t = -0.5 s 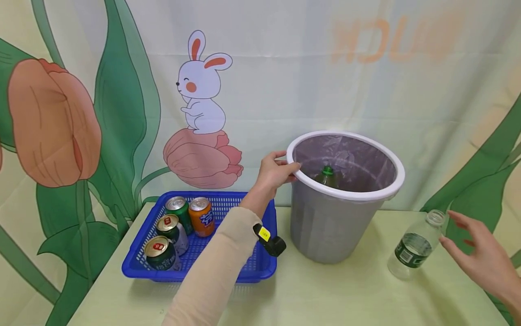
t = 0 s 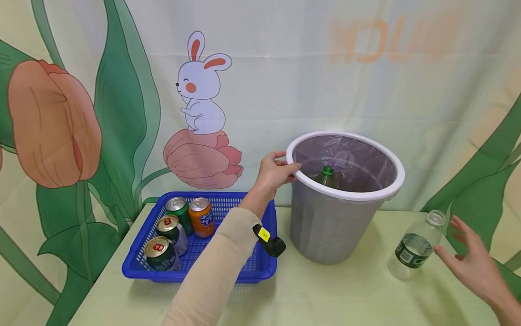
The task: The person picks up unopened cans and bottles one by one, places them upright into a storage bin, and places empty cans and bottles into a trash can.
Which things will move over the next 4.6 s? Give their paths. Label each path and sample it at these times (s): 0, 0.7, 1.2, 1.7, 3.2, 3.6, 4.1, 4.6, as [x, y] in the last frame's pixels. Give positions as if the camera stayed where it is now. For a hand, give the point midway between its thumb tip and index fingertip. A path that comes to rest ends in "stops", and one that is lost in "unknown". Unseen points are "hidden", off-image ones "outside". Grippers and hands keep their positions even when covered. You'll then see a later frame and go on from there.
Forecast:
clear plastic bottle with dark green label: [414, 247] [414, 247] [414, 247] [414, 247] [414, 245] [414, 242] [417, 236] [428, 222]
right hand: [419, 220] [411, 224] [405, 226] [400, 227] [394, 227] [394, 224] [394, 218] [403, 206]

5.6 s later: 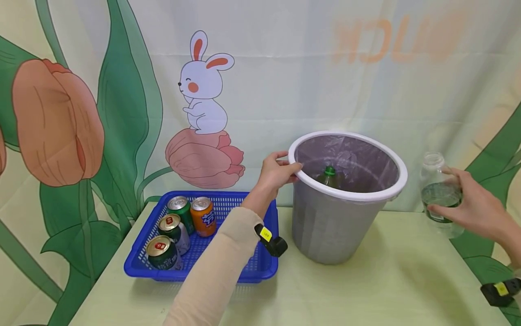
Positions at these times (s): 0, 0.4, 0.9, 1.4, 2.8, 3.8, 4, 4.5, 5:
clear plastic bottle with dark green label: [441, 197] [439, 183] [441, 172] [437, 159] [399, 129] [375, 131] [372, 134] [359, 140] [351, 147]
right hand: [411, 185] [408, 174] [407, 164] [402, 152] [370, 126] [350, 128] [347, 130] [336, 136] [329, 144]

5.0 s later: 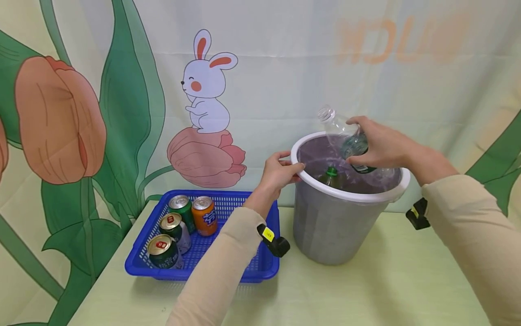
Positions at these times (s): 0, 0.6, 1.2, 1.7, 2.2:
clear plastic bottle with dark green label: [354, 148] [353, 152] [323, 179] stops
right hand: [332, 144] [331, 145] [333, 149] [335, 162] [348, 165]

